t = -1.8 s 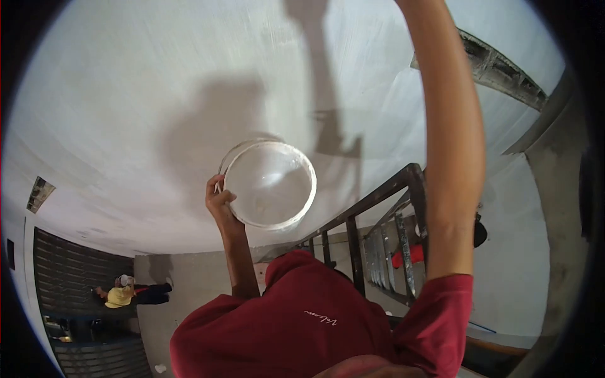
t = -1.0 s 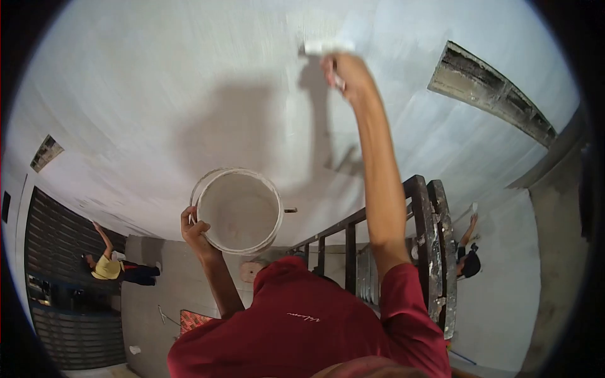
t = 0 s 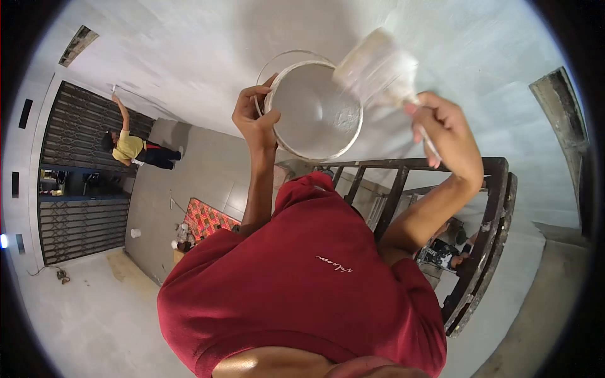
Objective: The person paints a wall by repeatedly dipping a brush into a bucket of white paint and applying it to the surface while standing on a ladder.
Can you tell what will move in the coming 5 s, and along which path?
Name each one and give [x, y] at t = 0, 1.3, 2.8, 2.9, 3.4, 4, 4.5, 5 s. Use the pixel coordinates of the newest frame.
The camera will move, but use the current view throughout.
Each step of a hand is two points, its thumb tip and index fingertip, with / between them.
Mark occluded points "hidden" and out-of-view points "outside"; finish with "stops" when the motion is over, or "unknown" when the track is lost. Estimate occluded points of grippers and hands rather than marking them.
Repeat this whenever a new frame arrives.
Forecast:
white plastic paint bucket: [315, 112] [333, 86] [318, 109] [319, 111] [321, 112] [320, 108] [315, 111] [323, 108]
wide white paintbrush: [382, 76] [465, 3] [430, 24] [431, 26] outside hidden [459, 10] [434, 29]
left hand: [273, 116]/[267, 89] [290, 87]/[284, 66] [273, 113]/[267, 90] [273, 114]/[267, 92] [272, 115]/[267, 91] [273, 110]/[267, 86] [268, 113]/[264, 90] [275, 107]/[271, 83]
right hand: [406, 103]/[406, 120] [461, 18]/[451, 24] [427, 33]/[416, 39] [432, 29]/[422, 35] [442, 2]/[429, 11] unknown

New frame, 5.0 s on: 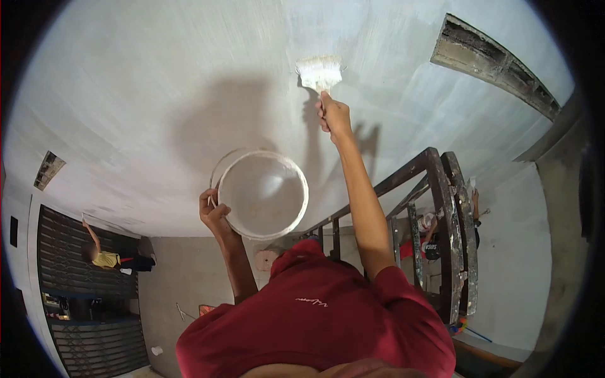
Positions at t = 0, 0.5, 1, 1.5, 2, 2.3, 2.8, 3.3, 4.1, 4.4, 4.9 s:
white plastic paint bucket: [262, 195] [274, 185] [297, 189] [285, 167] [270, 154] [250, 174] [251, 180] [243, 190] [243, 195] [244, 193] [251, 187]
wide white paintbrush: [320, 77] [331, 137] [293, 183] [300, 161] [329, 74] [321, 125] [324, 32] [319, 129] [313, 111] [325, 129] [341, 36]
left hand: [225, 209]/[215, 191] [241, 194]/[233, 174] [271, 190]/[264, 172] [258, 171]/[251, 155] [239, 165]/[228, 149] [221, 186]/[211, 171] [219, 197]/[208, 182] [213, 205]/[202, 190] [212, 213]/[201, 197] [213, 210]/[198, 190] [217, 202]/[209, 191]
right hand: [324, 93]/[319, 107] [360, 151]/[356, 172] [299, 176]/[300, 175] [322, 167]/[324, 180] [337, 95]/[329, 105] [323, 133]/[316, 141] [333, 51]/[323, 63] [321, 132]/[317, 142] [315, 124]/[310, 136] [324, 134]/[322, 144] [348, 56]/[336, 69]

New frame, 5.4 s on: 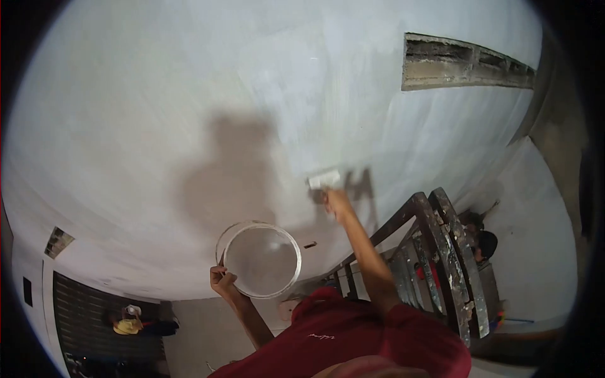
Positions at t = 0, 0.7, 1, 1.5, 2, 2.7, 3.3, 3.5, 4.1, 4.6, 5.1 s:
wide white paintbrush: [324, 180] [320, 158] [322, 163] [274, 62] [319, 174] [323, 128] [333, 83] [328, 101] [340, 139] [332, 186] [316, 81]
left hand: [231, 275]/[223, 270] [233, 278]/[225, 270] [233, 285]/[225, 277] [233, 283]/[225, 275] [233, 289]/[225, 281] [233, 288]/[224, 280] [234, 287]/[226, 279] [234, 288]/[225, 279] [230, 289]/[222, 281] [229, 288]/[221, 280] [232, 283]/[224, 274]
right hand: [325, 186]/[324, 197] [325, 171]/[323, 186] [325, 169]/[325, 181] [287, 83]/[285, 104] [320, 176]/[321, 188] [332, 143]/[329, 159] [336, 112]/[335, 128] [330, 130]/[336, 139] [342, 166]/[345, 168] [332, 196]/[333, 202] [318, 76]/[309, 88]

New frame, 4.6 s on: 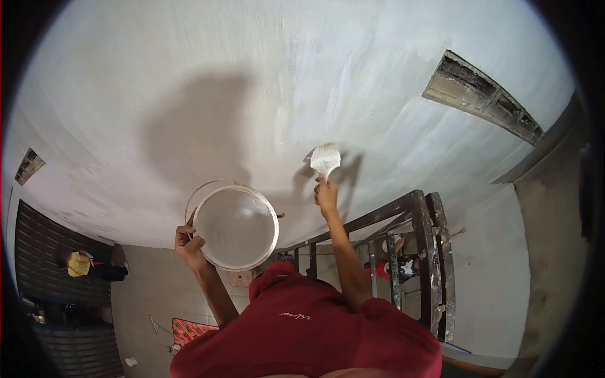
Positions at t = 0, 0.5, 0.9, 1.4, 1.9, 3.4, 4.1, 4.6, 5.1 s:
white plastic paint bucket: [235, 227] [244, 226] [236, 234] [241, 233] [237, 232] [233, 236] [230, 232] [237, 224] [248, 221]
wide white paintbrush: [325, 162] [364, 53] [318, 154] [313, 151] [308, 146] [334, 122] [400, 44] [340, 151] [356, 114]
left hand: [199, 242]/[192, 231] [205, 236]/[198, 225] [198, 248]/[191, 238] [203, 244]/[195, 234] [199, 247]/[192, 237] [196, 250]/[189, 241] [194, 247]/[187, 237] [197, 234]/[190, 222] [207, 227]/[202, 216]
right hand: [322, 171]/[321, 177] [368, 50]/[354, 57] [319, 165]/[316, 177] [363, 44]/[361, 57] [306, 158]/[303, 173] [332, 130]/[327, 138] [393, 73]/[401, 67] [342, 162]/[346, 162] [426, 26]/[425, 27]

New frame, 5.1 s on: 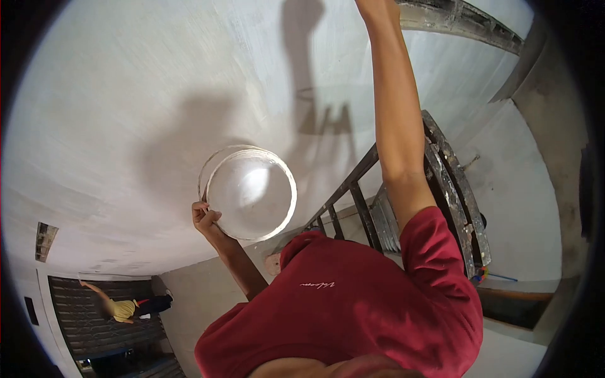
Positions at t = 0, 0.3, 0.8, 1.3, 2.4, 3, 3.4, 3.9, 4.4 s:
white plastic paint bucket: [251, 196] [249, 201] [250, 203] [273, 177] [272, 163] [270, 138] [266, 149] [285, 154] [298, 160]
wide white paintbrush: [319, 65] [317, 35] [316, 38] [315, 42] [282, 153] [350, 8] [353, 27] [333, 28] hidden
left hand: [214, 214]/[207, 205] [212, 220]/[205, 212] [212, 222]/[205, 213] [235, 195]/[229, 186] [238, 170]/[229, 166] [233, 153]/[227, 146] [229, 163]/[224, 156] [247, 163]/[242, 154] [260, 167]/[255, 156]
right hand: outside [327, 51]/[330, 57] outside [339, 25]/[346, 23] [307, 140]/[296, 133] [372, 27]/[367, 17] [376, 30]/[372, 25] [352, 47]/[341, 38] outside

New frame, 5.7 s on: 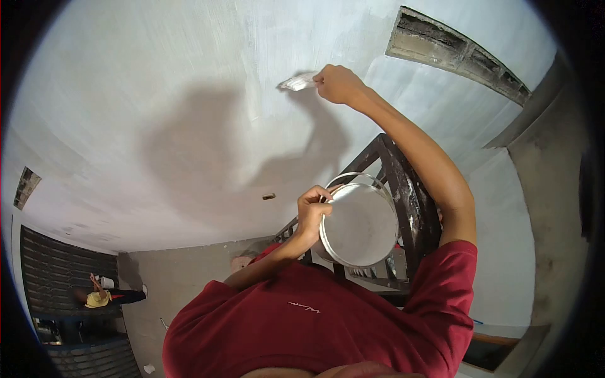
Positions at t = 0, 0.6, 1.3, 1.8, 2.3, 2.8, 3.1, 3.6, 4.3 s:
white plastic paint bucket: [358, 225] [361, 224] [361, 221] [357, 223] [355, 223] [356, 224] [353, 225] [355, 225] [328, 199]
wide white paintbrush: [301, 82] [324, 26] outside outside [346, 75] [354, 64] [359, 58] [350, 104] [326, 200]
left hand: [329, 211]/[330, 200] [335, 211]/[343, 196] [337, 210]/[351, 187] [333, 210]/[344, 199] [334, 209]/[340, 203] [334, 207]/[338, 204] [331, 206]/[336, 205] [326, 209]/[335, 202] [295, 193]/[309, 179]
right hand: [320, 82]/[317, 80] [339, 50]/[336, 44] [365, 20]/[365, 18] outside [365, 77]/[364, 78] outside [378, 64]/[374, 61] [442, 63]/[442, 56] [348, 204]/[347, 203]

